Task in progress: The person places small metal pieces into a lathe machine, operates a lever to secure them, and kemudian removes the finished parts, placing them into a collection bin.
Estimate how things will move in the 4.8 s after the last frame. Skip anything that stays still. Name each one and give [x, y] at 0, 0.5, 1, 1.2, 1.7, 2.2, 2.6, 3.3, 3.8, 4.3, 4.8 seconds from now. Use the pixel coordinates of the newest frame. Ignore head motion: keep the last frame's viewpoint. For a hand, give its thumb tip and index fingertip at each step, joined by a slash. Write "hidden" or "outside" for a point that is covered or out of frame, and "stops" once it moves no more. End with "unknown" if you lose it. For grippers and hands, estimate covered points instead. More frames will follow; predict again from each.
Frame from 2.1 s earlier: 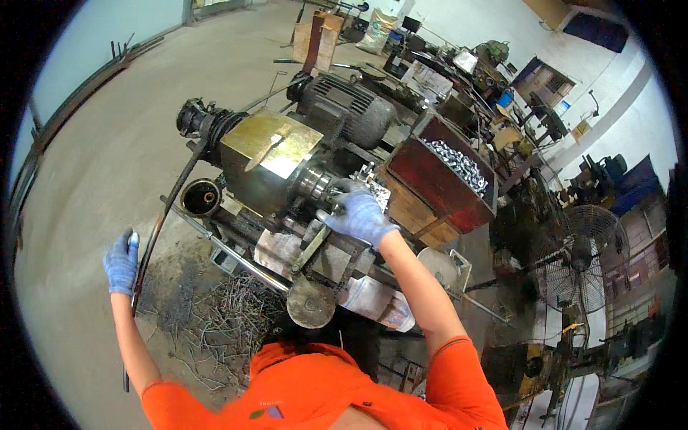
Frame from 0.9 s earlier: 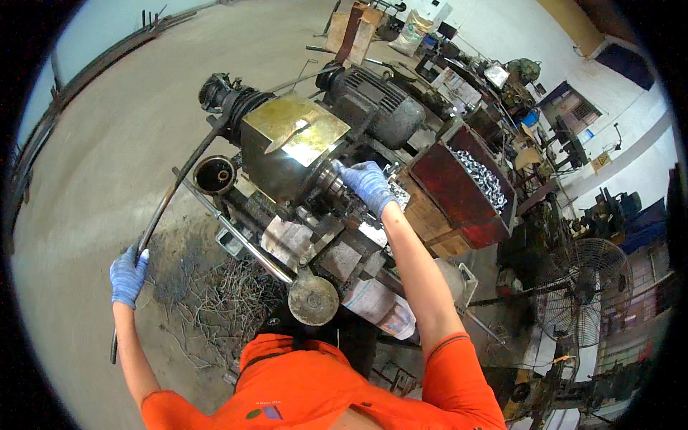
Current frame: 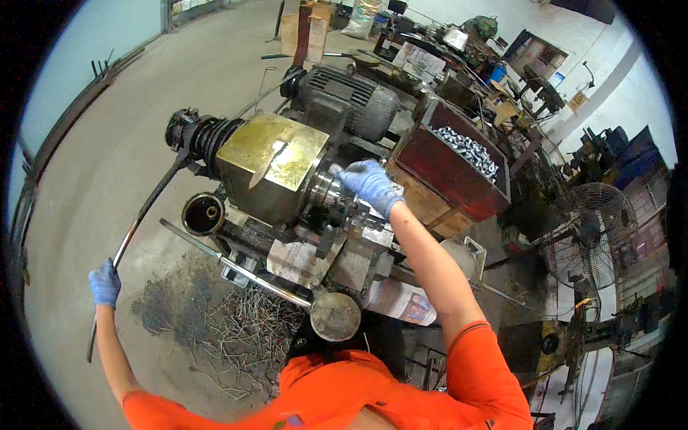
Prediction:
long curved steel clamping lever: [132, 231] [146, 240] stops
steel feed lever on large disc: [505, 297] [505, 297] [508, 299] [503, 298] [481, 340] [474, 350] [473, 352] [472, 352] [469, 355] stops
steel tool-holder carriage block: [375, 217] [375, 217] [375, 217] [384, 213] [366, 205] [369, 204] [372, 205] [374, 206] [373, 205] [377, 206] [379, 206]
left hand: [113, 266]/[112, 265] [202, 262]/[200, 260] [217, 262]/[212, 260] [197, 250]/[194, 247] [193, 226]/[193, 238] stops
right hand: [336, 168]/[347, 178] [472, 251]/[472, 254] [495, 298]/[502, 296] [496, 300]/[506, 295] [487, 362]/[493, 368] [481, 396]/[486, 400] [478, 395]/[484, 400] [476, 397]/[482, 402] [476, 397]/[480, 402] [473, 402]/[478, 405] [471, 402]/[474, 409]

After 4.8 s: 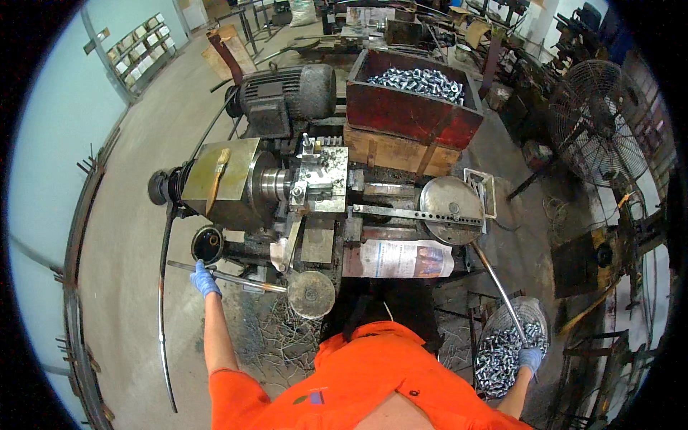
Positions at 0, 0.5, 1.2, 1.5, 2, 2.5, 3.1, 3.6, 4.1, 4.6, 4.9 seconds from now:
long curved steel clamping lever: [161, 283] [161, 283] [161, 283] [161, 283] [161, 283] [161, 283] [161, 283] [169, 279] [178, 277] [175, 295] [175, 295]
steel feed lever on large disc: [503, 296] [503, 299] [502, 299] [506, 286] [523, 214] stops
left hand: [200, 257]/[204, 265] [199, 258]/[204, 262] [199, 258]/[204, 262] [198, 261]/[202, 267] [200, 265]/[209, 269] [255, 278]/[253, 278] [231, 282]/[227, 281] [164, 309]/[168, 315] [184, 302]/[185, 310] [197, 210]/[177, 196] [217, 195]/[208, 183]
right hand: [525, 347]/[531, 353] [521, 352]/[529, 356] [514, 340]/[524, 340] [506, 289]/[519, 282] [508, 222]/[525, 208] [496, 269]/[505, 270] [411, 189]/[420, 183] [277, 200]/[297, 185] [274, 201]/[294, 185] [382, 120]/[390, 98] [436, 220]/[442, 207]

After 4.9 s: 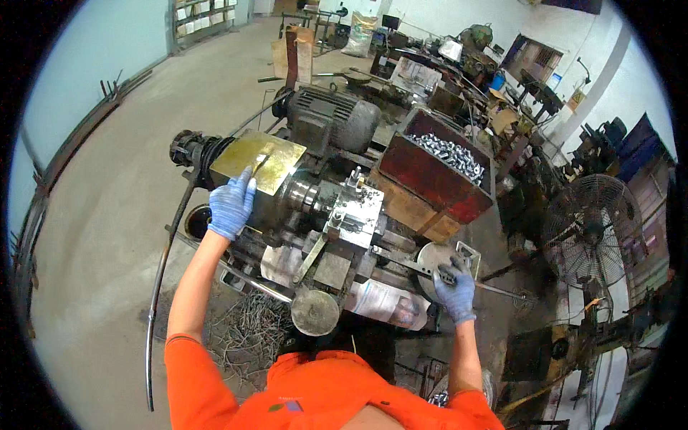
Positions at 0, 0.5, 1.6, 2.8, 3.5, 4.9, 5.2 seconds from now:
long curved steel clamping lever: [163, 261] [163, 261] [163, 261] [163, 261] [163, 261] [136, 232] [148, 222]
wooden-handled brush: [253, 172] [317, 217] [255, 167] stops
small shiny metal piece: hidden hidden hidden [375, 272] [329, 235] hidden [315, 203]
left hand: [253, 185]/[247, 169] [312, 231]/[310, 221] [199, 177]/[193, 177] [364, 265]/[380, 272] [290, 245]/[286, 246] [114, 275]/[113, 271] [128, 257]/[123, 249]
right hand: [437, 275]/[445, 266] [447, 302]/[450, 298] [457, 383]/[463, 390] [368, 299]/[372, 282] [322, 258]/[332, 249] [297, 215]/[319, 211] [340, 209]/[354, 207]

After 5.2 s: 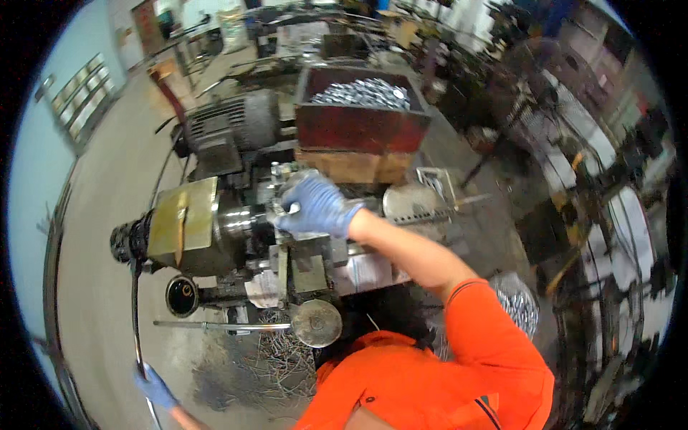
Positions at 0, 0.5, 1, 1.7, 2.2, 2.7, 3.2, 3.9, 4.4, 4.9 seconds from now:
long curved steel clamping lever: [136, 333] [155, 360] stops
steel feed lever on large disc: [469, 201] [487, 197] [472, 201] [491, 259] [493, 260] [492, 261] [491, 263] [490, 266] [489, 268] [488, 271]
left hand: [146, 367]/[139, 363] [225, 322]/[220, 321] [177, 336]/[178, 335] [184, 315]/[191, 320] stops
right hand: [281, 218]/[295, 206] [470, 206]/[478, 209] [475, 206]/[481, 195] [527, 295]/[533, 298] [524, 300]/[533, 301] [524, 304]/[533, 303] [523, 305]/[532, 307] [523, 305]/[530, 309] [521, 309]/[528, 313] [522, 315]/[530, 314]

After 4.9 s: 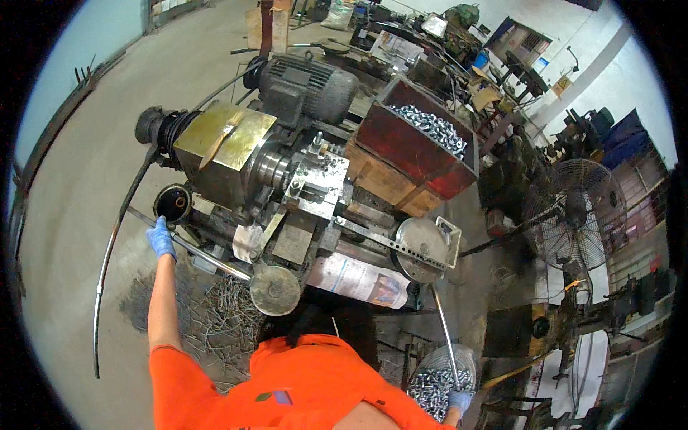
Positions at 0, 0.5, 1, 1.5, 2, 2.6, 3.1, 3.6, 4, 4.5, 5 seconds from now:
long curved steel clamping lever: [113, 239] [113, 239] [113, 239] [113, 239] [113, 239] [113, 239] [116, 223] [135, 229] [135, 218] [147, 207] [156, 192]
steel feed lever on large disc: [446, 336] [445, 337] [445, 338] [465, 320] [480, 266] stops
left hand: [160, 217]/[163, 224] [159, 216]/[161, 224] [160, 216]/[161, 222] [156, 220]/[161, 228] [152, 241]/[158, 245] [205, 259]/[196, 257] [131, 229]/[130, 227] [134, 269]/[126, 277] [137, 252]/[134, 252] [131, 241]/[132, 251] [131, 242]/[129, 251]
right hand: [455, 391]/[462, 393] [449, 391]/[458, 396] [450, 387]/[456, 393] [466, 319]/[474, 319] [449, 285]/[466, 280] [443, 313]/[449, 317] [314, 193]/[326, 185] [264, 190]/[282, 182] [316, 158]/[339, 163] [474, 245]/[482, 242] [443, 369]/[446, 378]

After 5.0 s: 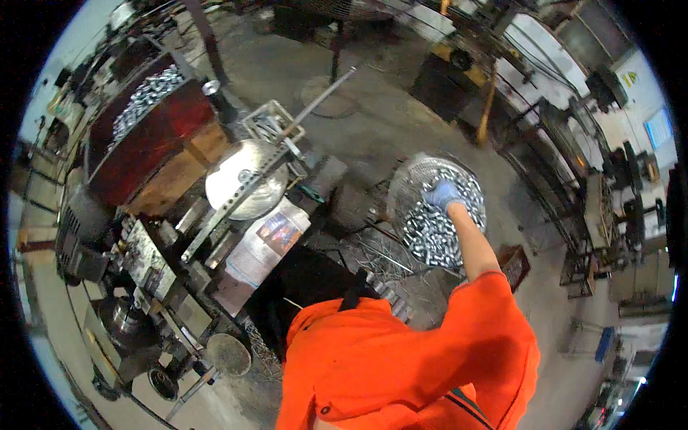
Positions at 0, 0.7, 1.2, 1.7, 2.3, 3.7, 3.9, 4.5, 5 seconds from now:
long curved steel clamping lever: [145, 408] [162, 416] [169, 425] outside outside outside outside outside outside
wooden-handled brush: [104, 356] [104, 356] [104, 356] [104, 356] [104, 356] [104, 356] [104, 356] [109, 359] [140, 313]
small shiny metal piece: hidden hidden [365, 139] [132, 298] hidden hidden [130, 308] [130, 308] hidden
left hand: [189, 429]/outside [191, 421]/[194, 422] [193, 423]/[195, 423] [210, 429]/outside outside outside outside [123, 365]/[113, 364] [151, 320]/[144, 314]
right hand: [423, 192]/[438, 192] [410, 188]/[423, 182] [370, 137]/[363, 145] [142, 319]/[136, 299] [132, 317]/[132, 289] [127, 316]/[130, 296] [133, 307]/[135, 292] [312, 216]/[318, 212] [307, 221]/[311, 217]

